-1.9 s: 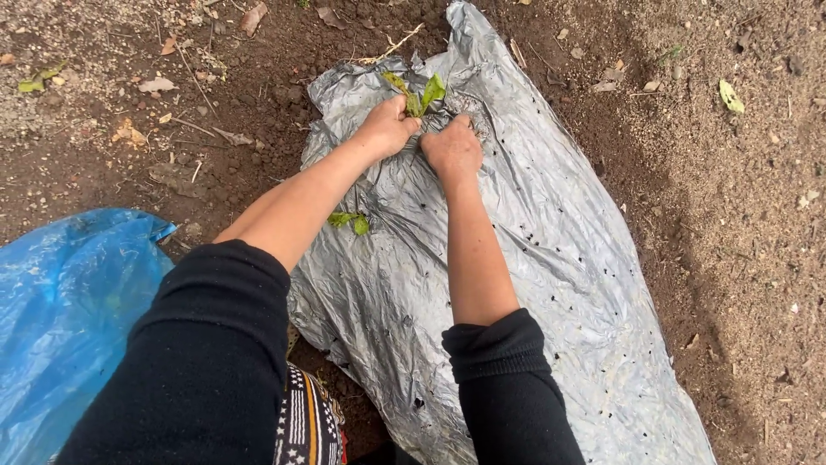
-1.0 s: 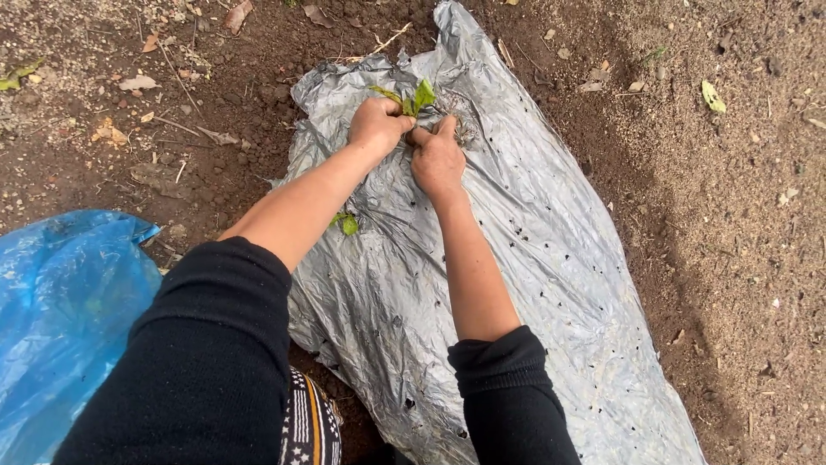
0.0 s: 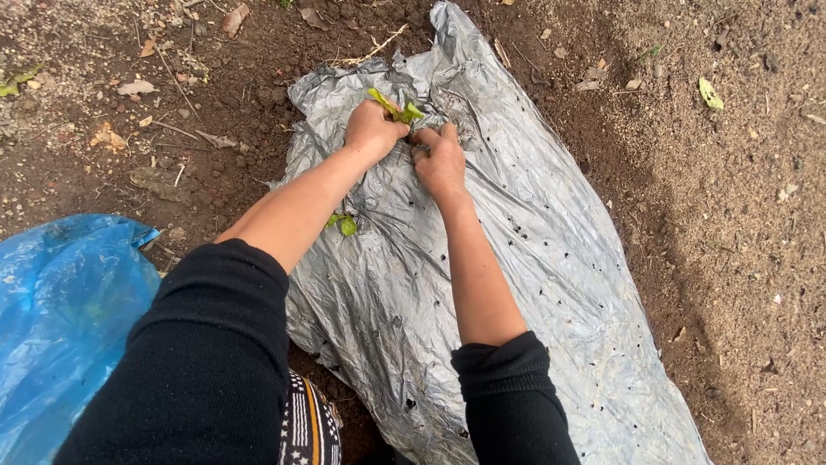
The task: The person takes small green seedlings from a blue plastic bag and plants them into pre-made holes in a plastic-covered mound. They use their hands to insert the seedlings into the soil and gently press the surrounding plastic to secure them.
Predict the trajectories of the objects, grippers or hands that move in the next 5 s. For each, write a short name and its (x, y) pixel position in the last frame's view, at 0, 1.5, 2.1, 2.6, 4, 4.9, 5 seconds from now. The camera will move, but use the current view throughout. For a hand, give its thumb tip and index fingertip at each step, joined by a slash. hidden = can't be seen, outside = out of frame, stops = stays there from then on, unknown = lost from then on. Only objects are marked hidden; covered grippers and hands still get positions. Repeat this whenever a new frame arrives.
bunch of green seedlings: hidden (524, 380) (524, 380) (524, 380) (541, 411) (526, 410) (526, 410)
left hand: (408, 133)/(403, 126) (401, 144)/(389, 133) (385, 150)/(353, 74) outside/(569, 408) (482, 434)/(501, 392) (470, 427)/(489, 387) (467, 423)/(487, 384)
right hand: (415, 151)/(413, 140) (410, 148)/(412, 141) (553, 265)/(570, 263) (630, 446)/(641, 435) (595, 403)/(598, 399) (554, 411)/(559, 388) (552, 407)/(548, 395)

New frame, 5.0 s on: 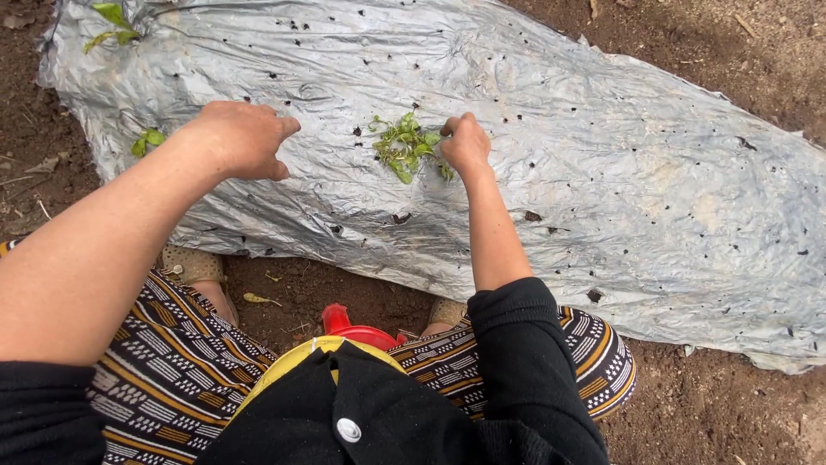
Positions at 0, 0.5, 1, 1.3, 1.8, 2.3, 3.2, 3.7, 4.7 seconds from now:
small pale-leaved seedling: (444, 168) (448, 170) (432, 100) (410, 81) (336, 63) (324, 44) outside outside outside
left hand: (281, 171)/(286, 136) (270, 168)/(278, 130) (321, 153)/(330, 148) (334, 135)/(342, 126) (348, 87)/(338, 81) (326, 66)/(322, 65) outside outside outside
right hand: (451, 143)/(442, 137) (448, 158)/(442, 154) (422, 120)/(424, 111) (398, 104)/(402, 95) (343, 102)/(346, 93) (340, 97)/(340, 77) outside outside outside

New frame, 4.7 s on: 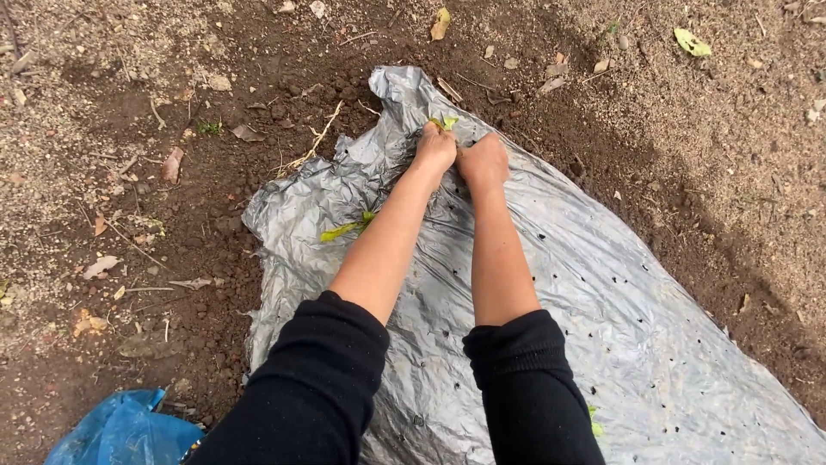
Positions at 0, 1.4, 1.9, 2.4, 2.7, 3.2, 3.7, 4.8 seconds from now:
small pale-leaved seedling: (444, 124) (448, 122) (457, 130) (460, 138) (458, 138) (459, 138) (461, 141) (453, 131)
left hand: (446, 131)/(443, 134) (452, 136)/(452, 136) (457, 143)/(452, 134) (450, 151)/(458, 146) (447, 151)/(458, 151) (447, 153)/(443, 147) (442, 159)/(444, 158) (477, 141)/(467, 118)
right hand: (457, 151)/(480, 148) (470, 166)/(466, 156) (469, 171)/(470, 154) (469, 168)/(461, 170) (463, 168)/(459, 172) (462, 167)/(457, 160) (466, 168)/(456, 161) (629, 229)/(642, 239)

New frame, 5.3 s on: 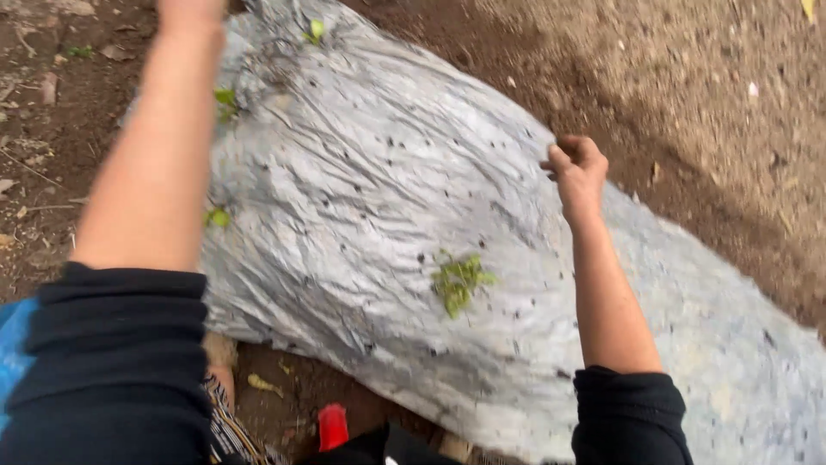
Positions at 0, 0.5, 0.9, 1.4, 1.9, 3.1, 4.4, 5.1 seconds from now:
small leafy green seedling: hidden hidden hidden hidden hidden (488, 322) (540, 322) (511, 342)
bunch of green seedlings: (458, 280) (458, 280) (458, 280) (449, 294) (455, 297) (482, 380) stops
right hand: (552, 146)/(560, 142) (522, 288)/(526, 278) (489, 332)/(482, 322) (444, 323)/(451, 311) (477, 306)/(482, 294) (509, 336)/(510, 326) (526, 330)/(531, 319) (496, 354)/(502, 348)

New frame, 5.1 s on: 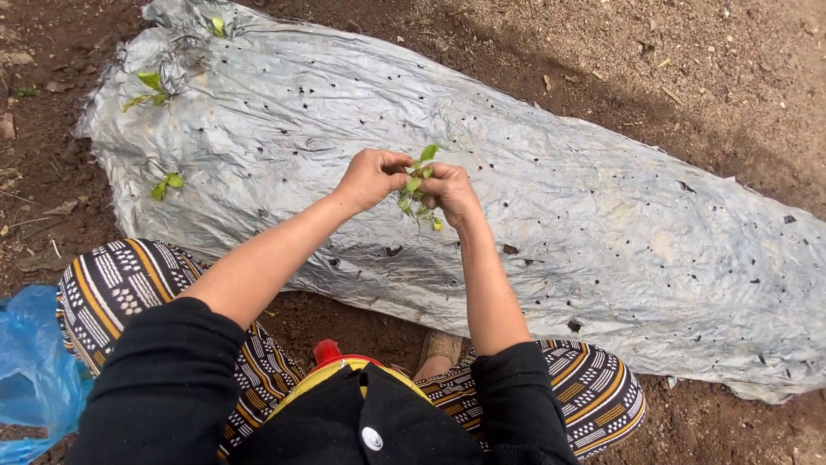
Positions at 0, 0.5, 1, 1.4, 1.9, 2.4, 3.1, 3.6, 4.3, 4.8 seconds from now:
small leafy green seedling: (421, 169) (422, 169) (418, 162) (423, 165) (415, 153) (329, 40) outside outside (283, 6) (284, 10)
bunch of green seedlings: (417, 209) (417, 209) (417, 209) (417, 209) (417, 209) (401, 184) (365, 161) stops
left hand: (408, 181)/(415, 164) (410, 185)/(413, 176) (407, 177)/(409, 170) (413, 182)/(411, 174) (403, 168)/(404, 169) (322, 56)/(325, 51) (279, 10)/(279, 6) (286, 10)/(284, 9) (282, 16)/(281, 16) (285, 20)/(285, 19)
right hand: (415, 185)/(417, 177) (412, 189)/(414, 183) (406, 183)/(413, 181) (408, 188)/(413, 184) (404, 190)/(408, 182) (399, 180)/(404, 177) (309, 46)/(312, 40) (306, 40)/(318, 40) (300, 29)/(316, 28) (313, 35)/(324, 36)

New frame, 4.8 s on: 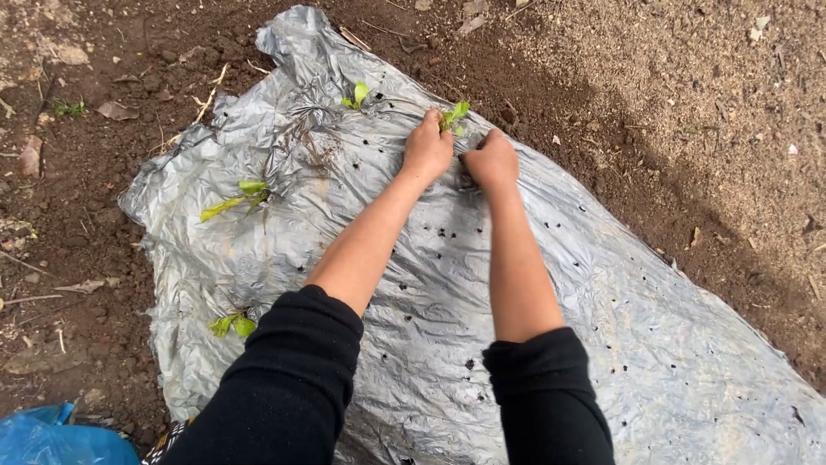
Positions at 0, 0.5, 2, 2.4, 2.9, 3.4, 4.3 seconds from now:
small leafy green seedling: (453, 119) (456, 120) (473, 140) (472, 143) (472, 143) (473, 141) (464, 136)
left hand: (450, 136)/(447, 127) (451, 134)/(450, 128) (454, 147)/(460, 140) (454, 147)/(467, 148) (455, 150)/(466, 155) (458, 144)/(465, 147) (448, 144)/(452, 145)
right hand: (471, 149)/(482, 149) (468, 165)/(454, 161) (463, 170)/(454, 162) (452, 172)/(452, 169) (448, 169)/(453, 168) (448, 170)/(456, 169) (467, 169)/(464, 164)

